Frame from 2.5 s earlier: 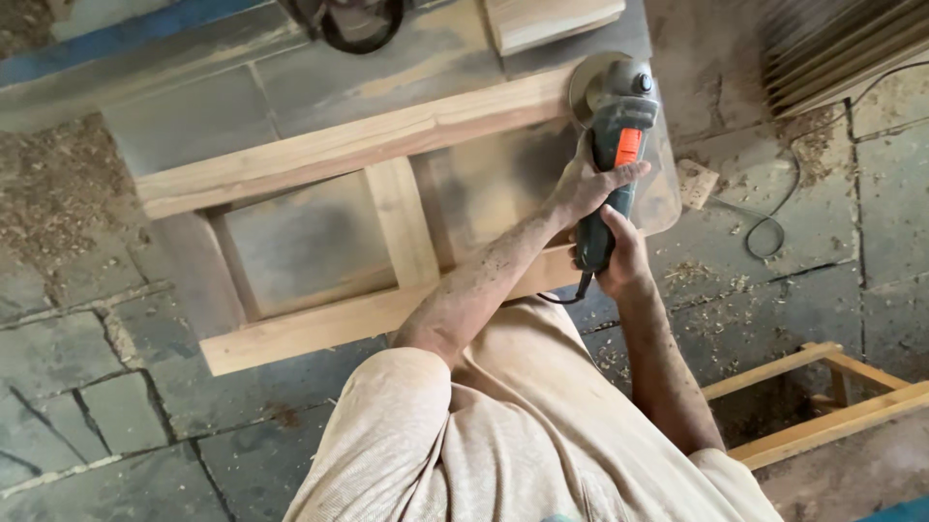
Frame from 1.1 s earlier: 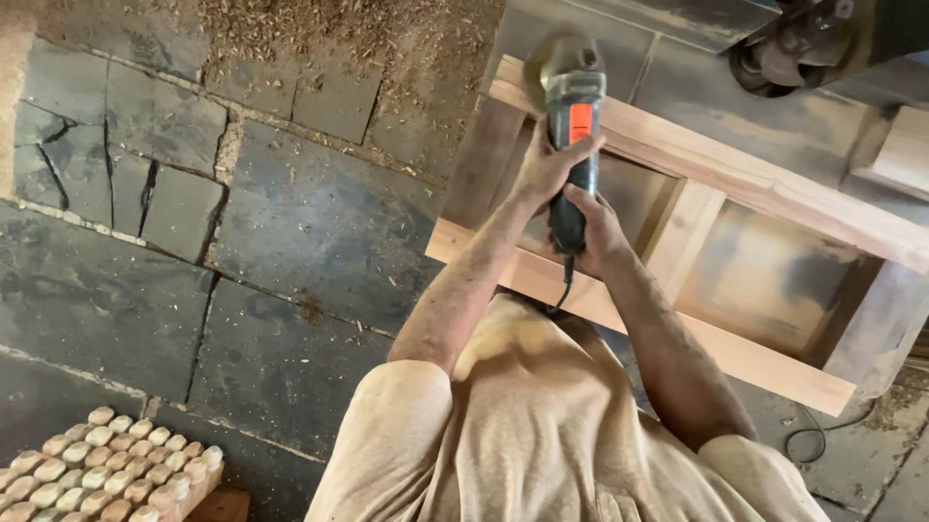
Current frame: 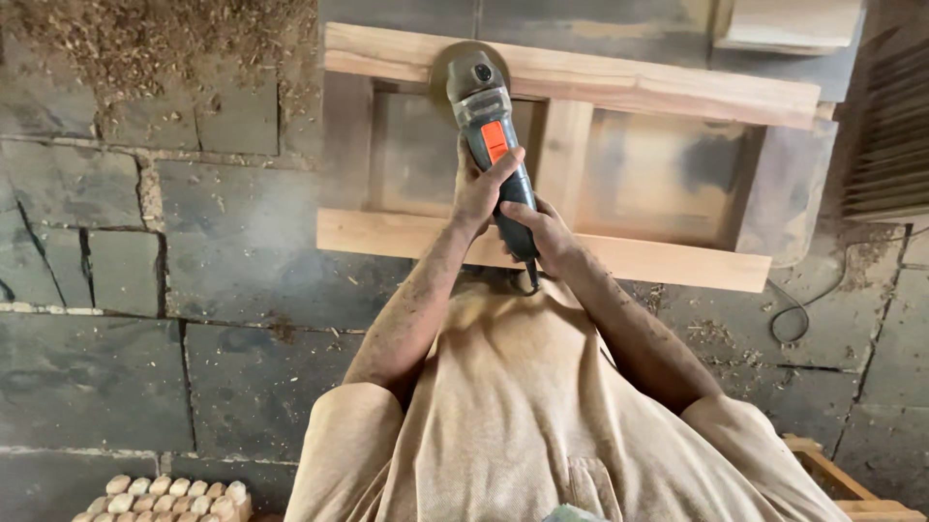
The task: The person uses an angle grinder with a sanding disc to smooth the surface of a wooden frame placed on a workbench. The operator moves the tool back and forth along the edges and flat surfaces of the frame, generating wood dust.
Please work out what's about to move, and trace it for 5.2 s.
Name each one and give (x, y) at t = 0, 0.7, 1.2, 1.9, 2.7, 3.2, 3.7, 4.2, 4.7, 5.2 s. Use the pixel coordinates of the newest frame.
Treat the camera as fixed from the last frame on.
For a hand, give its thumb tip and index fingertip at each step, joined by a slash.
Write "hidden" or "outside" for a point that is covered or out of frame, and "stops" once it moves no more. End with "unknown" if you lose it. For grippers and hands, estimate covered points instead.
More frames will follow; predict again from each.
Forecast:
angle grinder with orange switch: (492, 145) (630, 161) (709, 178) (606, 119) (433, 108) (580, 131) (681, 157) (777, 168) (785, 173) (693, 146)
left hand: (517, 151)/(490, 124) (660, 173)/(629, 137) (739, 196)/(705, 155) (631, 127)/(605, 101) (455, 105)/(434, 86) (606, 144)/(575, 112) (706, 178)/(691, 162) (816, 183)/(779, 138) (817, 187)/(781, 152) (725, 157)/(700, 129)
right hand: (508, 207)/(503, 202) (625, 217)/(612, 217) (691, 235)/(667, 235) (601, 177)/(576, 192) (460, 161)/(459, 164) (590, 195)/(578, 196) (679, 218)/(657, 220) (759, 223)/(724, 225) (766, 223)/(732, 227) (682, 202)/(659, 205)

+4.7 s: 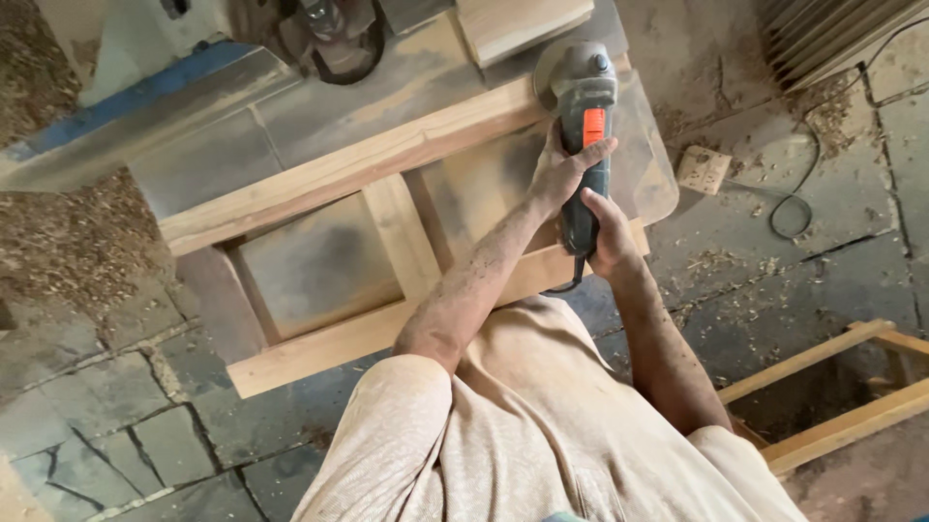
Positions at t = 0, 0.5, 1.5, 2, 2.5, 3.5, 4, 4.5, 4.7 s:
angle grinder with orange switch: (585, 138) (491, 155) (418, 166) (365, 175) (260, 223) (264, 332) (310, 365) (272, 233) (254, 201)
left hand: (610, 142)/(583, 116) (511, 157)/(496, 135) (432, 167)/(421, 143) (378, 174)/(364, 155) (265, 216)/(259, 205) (267, 328)/(260, 319) (313, 364)/(292, 356) (263, 235)/(254, 232) (240, 203)/(241, 194)
right hand: (590, 191)/(571, 203) (507, 207)/(498, 214) (439, 212)/(435, 224) (393, 218)/(398, 226) (299, 255)/(312, 256) (311, 352)/(320, 342) (358, 382)/(365, 365) (327, 246)/(345, 252) (310, 217)/(329, 227)

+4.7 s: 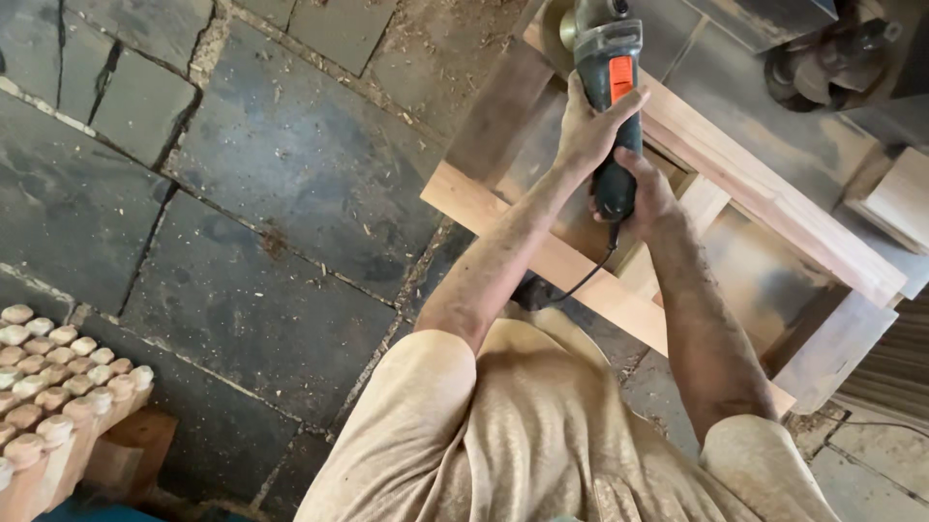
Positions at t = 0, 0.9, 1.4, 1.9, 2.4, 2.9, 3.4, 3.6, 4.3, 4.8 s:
angle grinder with orange switch: (610, 90) (504, 188) (517, 283) (472, 179) (581, 117) (688, 223) (788, 309) (803, 337) (708, 405) (724, 377)
left hand: (643, 92)/(607, 72) (529, 191)/(499, 169) (543, 287)/(505, 260) (498, 187)/(472, 164) (610, 124)/(580, 89) (705, 249)/(686, 210) (811, 337)/(794, 292) (825, 363)/(808, 316) (734, 445)/(728, 391) (743, 412)/(755, 344)
right hand: (623, 151)/(598, 166) (531, 242)/(517, 234) (551, 338)/(536, 319) (503, 238)/(496, 231) (584, 183)/(568, 186) (666, 285)/(649, 274) (755, 351)/(731, 338) (767, 373)/(741, 363) (661, 437)/(640, 419) (674, 406)/(646, 386)

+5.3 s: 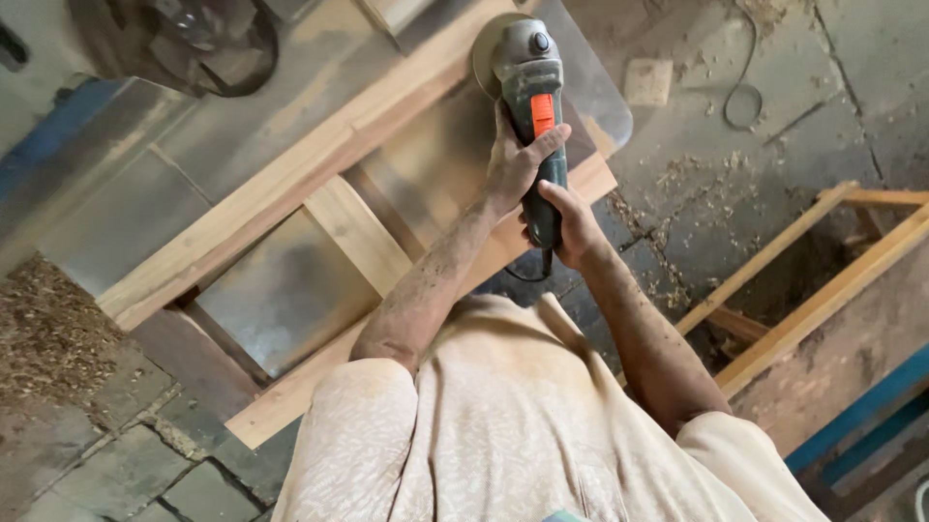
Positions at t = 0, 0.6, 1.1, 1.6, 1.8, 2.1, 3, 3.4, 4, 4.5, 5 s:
angle grinder with orange switch: (536, 120) (605, 191) (636, 200) (552, 85) (549, 99) (552, 144) (559, 225) (644, 165) (646, 140) (500, 197) (394, 238)
left hand: (560, 128)/(522, 90) (643, 205)/(593, 160) (672, 215)/(626, 164) (585, 90)/(531, 42) (577, 108)/(538, 62) (577, 165)/(546, 119) (598, 242)/(556, 202) (685, 176)/(640, 138) (685, 149)/(625, 114) (524, 205)/(477, 181) (412, 244)/(379, 229)
right hand: (547, 184)/(529, 195) (619, 251)/(599, 253) (640, 259)/(618, 259) (562, 150)/(549, 147) (552, 171)/(539, 165) (554, 218)/(540, 206) (584, 291)/(570, 268) (663, 228)/(637, 218) (667, 199)/(643, 202) (541, 246)/(529, 251) (443, 276)/(442, 280)

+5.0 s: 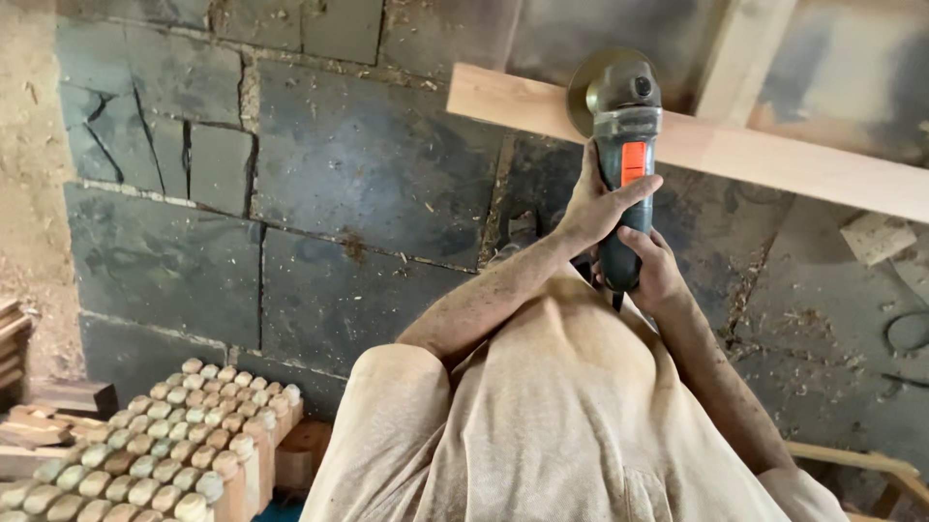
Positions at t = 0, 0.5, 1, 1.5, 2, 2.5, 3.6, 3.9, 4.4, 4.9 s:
angle grinder with orange switch: (626, 160) (521, 145) (588, 171) (710, 196) (850, 227) (709, 203) (718, 201) (836, 233) (830, 231) (770, 203)
left hand: (653, 182)/(617, 139) (547, 153)/(514, 125) (620, 185)/(579, 147) (747, 215)/(703, 161) (903, 260)/(891, 187) (743, 232)/(697, 175) (758, 228)/(697, 166) (882, 264)/(858, 190) (868, 267)/(833, 186) (799, 234)/(770, 168)
right hand: (624, 229)/(606, 229) (542, 208)/(538, 195) (606, 239)/(596, 227) (709, 266)/(693, 256) (820, 297)/(785, 284) (705, 271)/(686, 263) (726, 272)/(709, 256) (813, 298)/(782, 284) (796, 294)/(767, 284) (746, 264)/(715, 258)

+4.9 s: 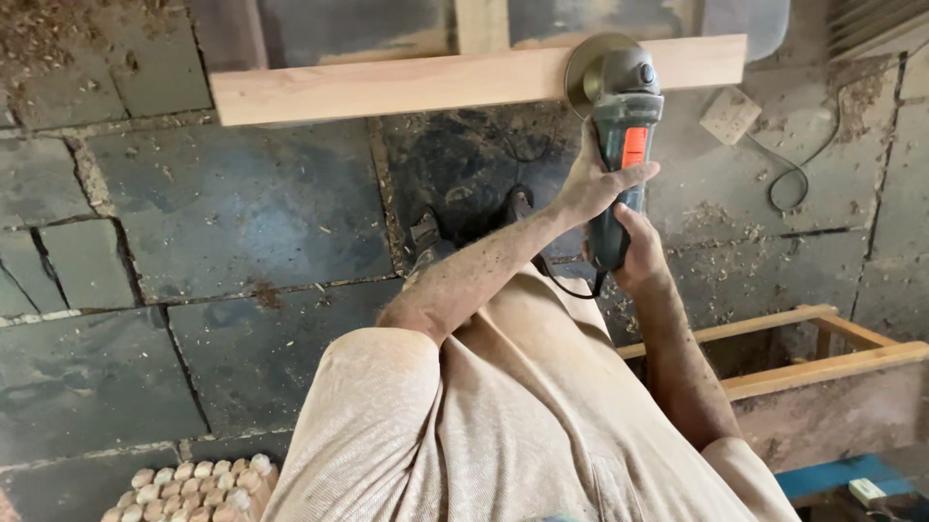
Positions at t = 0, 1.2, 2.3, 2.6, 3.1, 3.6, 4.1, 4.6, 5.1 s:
angle grinder with orange switch: (623, 146) (518, 141) (425, 168) (477, 176) (519, 182) (572, 179) (679, 166) (661, 111) (585, 121)
left hand: (651, 168)/(613, 114) (544, 153)/(501, 115) (448, 177)/(402, 149) (500, 183)/(451, 151) (542, 195)/(490, 155) (602, 197)/(555, 153) (715, 191)/(666, 135) (695, 130)/(641, 75) (620, 132)/(582, 100)
right hand: (623, 206)/(598, 209) (536, 198)/(522, 205) (470, 223)/(464, 216) (520, 232)/(509, 225) (557, 241)/(548, 227) (599, 244)/(586, 230) (686, 236)/(667, 229) (663, 179)/(639, 177) (596, 183)/(578, 184)

